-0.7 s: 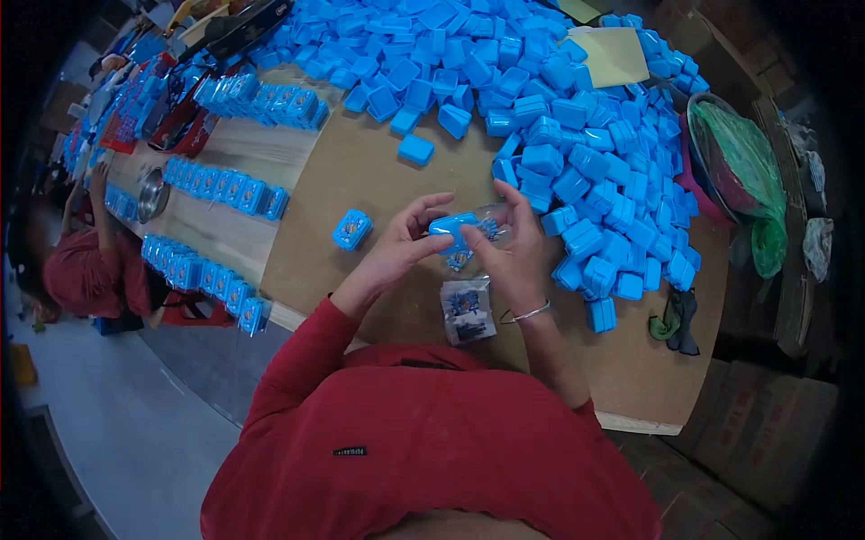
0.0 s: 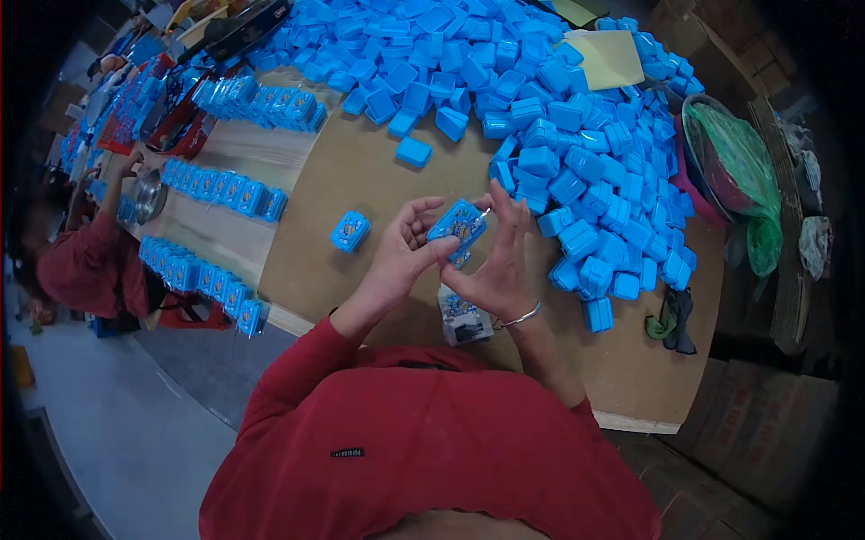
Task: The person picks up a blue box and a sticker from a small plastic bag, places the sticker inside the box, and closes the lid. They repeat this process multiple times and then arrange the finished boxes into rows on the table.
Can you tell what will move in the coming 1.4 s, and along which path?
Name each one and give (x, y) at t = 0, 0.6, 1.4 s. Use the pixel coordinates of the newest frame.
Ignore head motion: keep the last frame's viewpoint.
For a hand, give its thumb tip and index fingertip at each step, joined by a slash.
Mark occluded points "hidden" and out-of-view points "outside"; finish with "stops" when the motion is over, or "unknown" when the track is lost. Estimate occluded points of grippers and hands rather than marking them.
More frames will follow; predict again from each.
blue plastic box in clear printed wrapper: (457, 229) (401, 234) (367, 233)
left hand: (454, 242)/(443, 201) (374, 245)/(352, 214) (385, 255)/(351, 215)
right hand: (449, 258)/(494, 185) (401, 259)/(408, 197) (393, 269)/(394, 198)

